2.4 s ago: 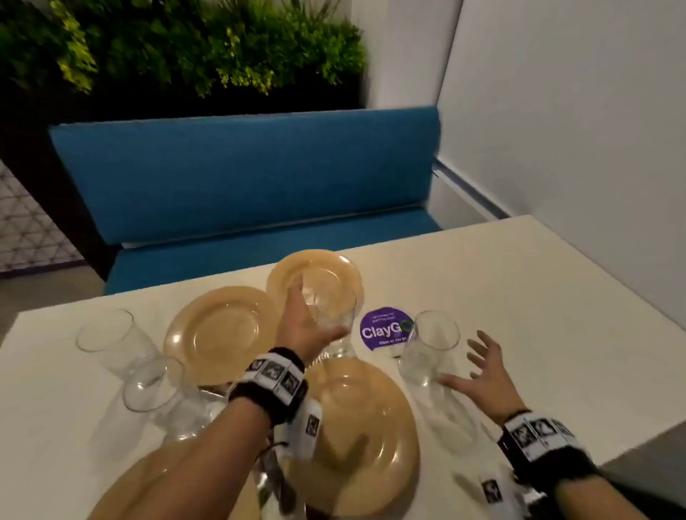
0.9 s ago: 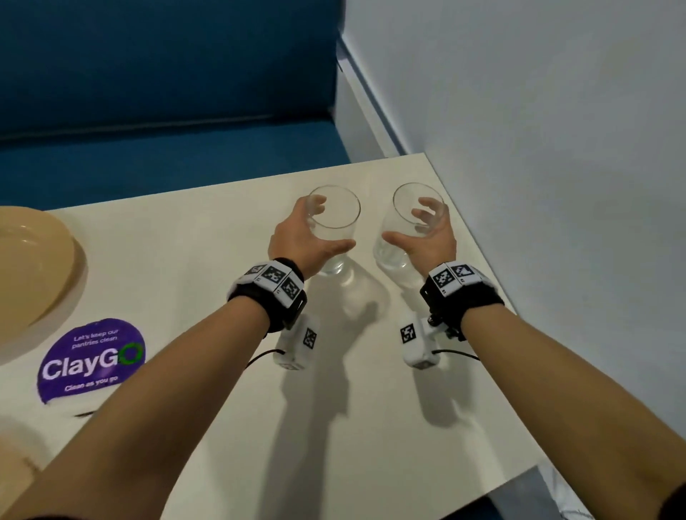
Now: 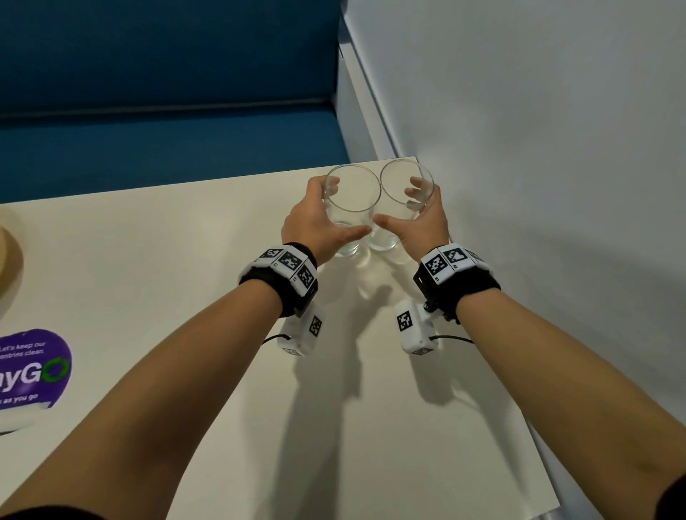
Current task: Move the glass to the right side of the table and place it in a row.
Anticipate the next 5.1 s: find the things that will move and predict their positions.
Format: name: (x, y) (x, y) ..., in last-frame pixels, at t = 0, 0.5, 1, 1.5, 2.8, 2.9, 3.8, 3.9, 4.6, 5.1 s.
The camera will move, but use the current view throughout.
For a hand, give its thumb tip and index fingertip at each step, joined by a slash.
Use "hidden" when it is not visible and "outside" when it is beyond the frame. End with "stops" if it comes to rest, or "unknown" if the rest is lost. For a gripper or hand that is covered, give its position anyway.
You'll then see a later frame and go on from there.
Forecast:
clear drinking glass: outside outside outside outside outside outside (338, 278) (350, 270) (362, 245) (363, 246)
clear drinking glass: outside outside outside outside outside outside (407, 304) (418, 294) (419, 263) (417, 265)
left hand: (372, 226)/(335, 184) (248, 269)/(217, 233) outside outside outside outside (355, 311)/(320, 265) (368, 305)/(332, 259) (383, 283)/(343, 233) (379, 286)/(338, 234)
right hand: (374, 217)/(410, 182) (310, 299)/(354, 263) outside outside outside outside (384, 301)/(424, 257) (394, 294)/(433, 251) (397, 267)/(435, 229) (394, 268)/(435, 234)

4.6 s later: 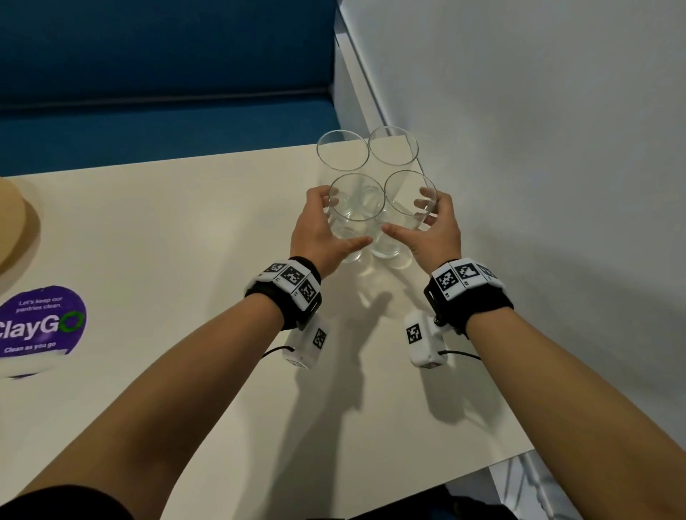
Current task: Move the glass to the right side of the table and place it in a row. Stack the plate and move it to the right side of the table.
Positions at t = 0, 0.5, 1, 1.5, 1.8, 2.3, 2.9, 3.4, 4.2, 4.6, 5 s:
tan plate: outside outside outside outside outside outside outside outside outside outside (7, 339)
tan plate: (10, 223) (10, 223) (10, 223) (10, 223) (10, 223) (20, 188) outside outside outside outside (34, 327)
tan plate: outside outside outside outside outside outside outside outside outside outside (18, 337)
left hand: (372, 239)/(335, 194) (369, 242)/(331, 195) (135, 301)/(99, 266) outside outside outside outside outside outside outside outside
right hand: (385, 224)/(420, 191) (382, 226)/(421, 195) (176, 320)/(216, 281) outside outside (6, 232)/(20, 225) outside outside outside outside (1, 337)/(66, 296)

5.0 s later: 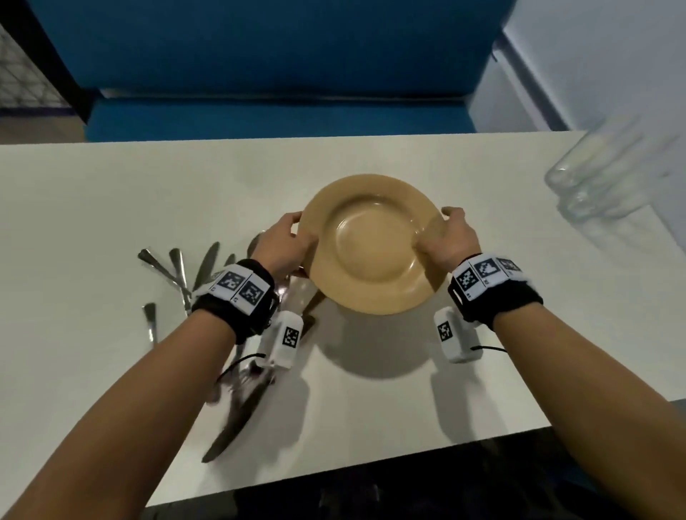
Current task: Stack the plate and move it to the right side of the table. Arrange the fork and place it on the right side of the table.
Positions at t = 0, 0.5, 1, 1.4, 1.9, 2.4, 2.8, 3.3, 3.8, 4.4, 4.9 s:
tan plate: (372, 246) (502, 268) (614, 288) (611, 292) (604, 284) (606, 281) (606, 281) hidden hidden hidden hidden
tan plate: (372, 243) (498, 266) (611, 286) (608, 291) (604, 283) (609, 278) (609, 278) hidden hidden hidden hidden
tan plate: (372, 247) (495, 269) (607, 290) (605, 294) (602, 285) (606, 282) (606, 282) hidden hidden hidden hidden
tan plate: (372, 248) (502, 270) (614, 290) (611, 294) (605, 286) (606, 283) (606, 283) hidden hidden hidden hidden
metal fork: (280, 349) (280, 349) (280, 349) (280, 349) (280, 349) (280, 349) (280, 349) (280, 349) (255, 303) (220, 239) (203, 254)
metal fork: (286, 305) (286, 305) (286, 305) (286, 305) (286, 305) (286, 305) (286, 305) (286, 305) (286, 305) (286, 305) (300, 292)
left hand: (317, 231)/(307, 214) (467, 258)/(446, 234) (601, 280)/(569, 257) (598, 275)/(573, 256) (594, 271)/(573, 247) (570, 254)/(543, 239) (364, 272)/(346, 257) (291, 327)/(283, 314) (287, 305)/(287, 298) (228, 244)/(243, 264) (207, 260)/(227, 279)
right hand: (421, 231)/(446, 211) (561, 250)/(570, 235) outside outside outside (654, 247)/(659, 225) (429, 267)/(420, 253) (308, 316)/(300, 314) (307, 314)/(304, 316) (265, 263)/(279, 294) (301, 281)/(306, 285)

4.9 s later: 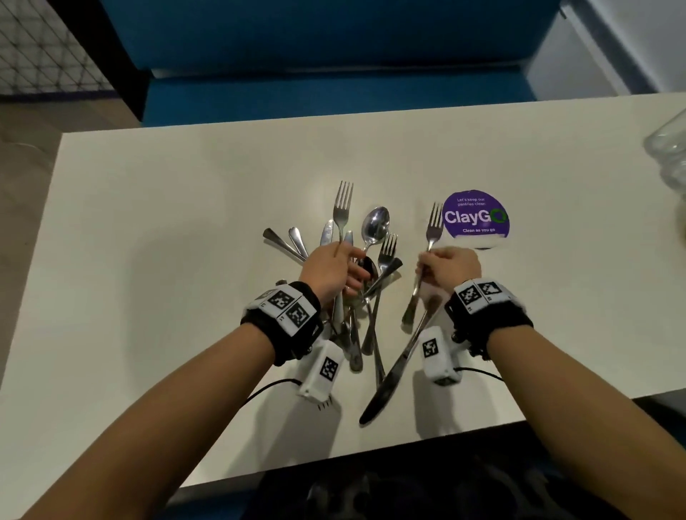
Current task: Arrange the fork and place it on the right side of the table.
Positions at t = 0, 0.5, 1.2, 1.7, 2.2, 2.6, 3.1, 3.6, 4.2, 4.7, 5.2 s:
metal fork: (341, 231) (348, 239) (343, 232) (340, 221) (330, 224) (326, 240) (331, 264) (315, 239) (358, 229) (493, 213) (576, 221)
metal fork: (422, 266) (352, 239) (351, 236) (356, 222) (349, 229) (328, 241) (331, 265) (315, 241) (358, 231) (496, 214) (578, 222)
metal fork: (377, 292) (377, 292) (403, 279) (360, 222) (352, 229) (330, 241) (333, 265) (317, 241) (360, 231) (495, 214) (578, 222)
metal fork: (322, 342) (322, 342) (322, 342) (322, 342) (322, 342) (322, 342) (304, 364) (234, 299) (354, 236) (502, 216) (585, 223)
left hand: (347, 236)/(365, 254) (349, 240)/(370, 258) (345, 245)/(360, 252) (344, 234)/(358, 243) (334, 232)/(351, 247) (313, 226)/(337, 273) (299, 329)/(303, 309) (226, 299)/(233, 303) (340, 241)/(355, 268) (472, 229)/(479, 257) (571, 231)/(574, 250)
right hand: (419, 255)/(420, 260) (375, 259)/(380, 264) (398, 273)/(401, 276) (347, 239)/(352, 234) (345, 226)/(346, 231) (322, 238)/(324, 257) (328, 250)/(328, 261) (314, 225)/(313, 232) (346, 229)/(344, 237) (478, 214)/(482, 220) (563, 219)/(568, 223)

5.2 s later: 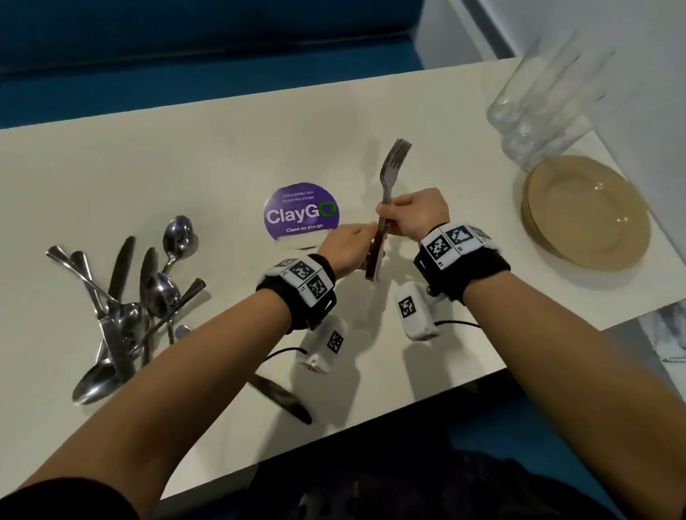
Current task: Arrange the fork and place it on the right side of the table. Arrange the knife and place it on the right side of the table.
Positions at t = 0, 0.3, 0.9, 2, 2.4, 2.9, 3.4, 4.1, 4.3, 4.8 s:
metal fork: (384, 210) (447, 195) (482, 182) (498, 171) (495, 180) stops
metal fork: (384, 211) (447, 196) (482, 182) (498, 171) (495, 180) stops
metal fork: (385, 211) (448, 196) (482, 182) (498, 171) (495, 180) stops
metal fork: (384, 212) (451, 193) (488, 178) (499, 170) (495, 180) stops
metal table knife: (257, 383) (257, 383) (257, 383) (257, 383) (257, 383) (257, 383) (148, 247) (60, 218) (70, 228) (49, 207)
metal table knife: (104, 319) (104, 319) (104, 319) (104, 319) (104, 319) (104, 319) (104, 319) (108, 324) (112, 329) (23, 370)
left hand: (377, 221)/(387, 241) (433, 185)/(437, 204) (476, 184)/(489, 188) (481, 177)/(486, 181) (294, 227)/(292, 217) (221, 348)/(227, 327) (162, 278)/(168, 284) (87, 309)/(107, 289) (86, 296)/(106, 282) (26, 320)/(52, 318)
right hand: (374, 208)/(376, 212) (443, 191)/(444, 192) (487, 193)/(480, 195) (493, 177)/(496, 175) (324, 220)/(323, 218) (224, 325)/(225, 320) (163, 242)/(196, 255) (82, 233)/(77, 242) (91, 234)/(76, 248) (78, 217)/(64, 225)

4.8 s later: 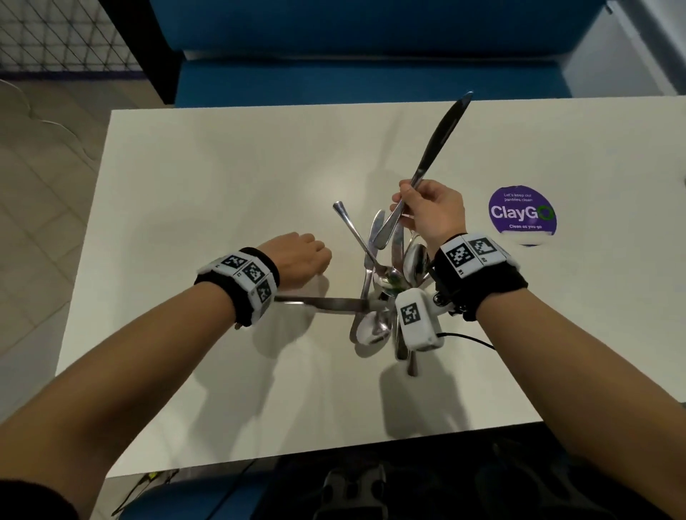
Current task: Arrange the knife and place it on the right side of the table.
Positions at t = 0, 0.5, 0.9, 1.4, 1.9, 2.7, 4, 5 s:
metal table knife: (420, 173) (403, 181) (378, 196) (350, 209) (328, 243) (310, 252) (355, 239) (351, 242)
metal table knife: (305, 303) (297, 318) (264, 335) (270, 319) (318, 241) (308, 250) (357, 239) (352, 241)
metal table knife: (369, 270) (369, 270) (369, 270) (369, 270) (369, 270) (354, 270) (361, 239) (355, 242)
metal spoon: (388, 315) (388, 315) (388, 315) (388, 315) (388, 315) (388, 315) (404, 312) (447, 271)
left hand: (319, 263)/(325, 265) (320, 320)/(309, 302) (266, 350)/(260, 327) (261, 318)/(257, 320) (319, 239)/(336, 250) (318, 255)/(317, 272) (368, 243)/(360, 263) (360, 245)/(358, 263)
right hand: (402, 185)/(398, 190) (388, 196)/(382, 196) (363, 212)/(360, 214) (341, 223)/(335, 225) (322, 246)/(324, 248) (350, 289)/(366, 286) (423, 315)/(418, 308) (398, 303)/(412, 302)

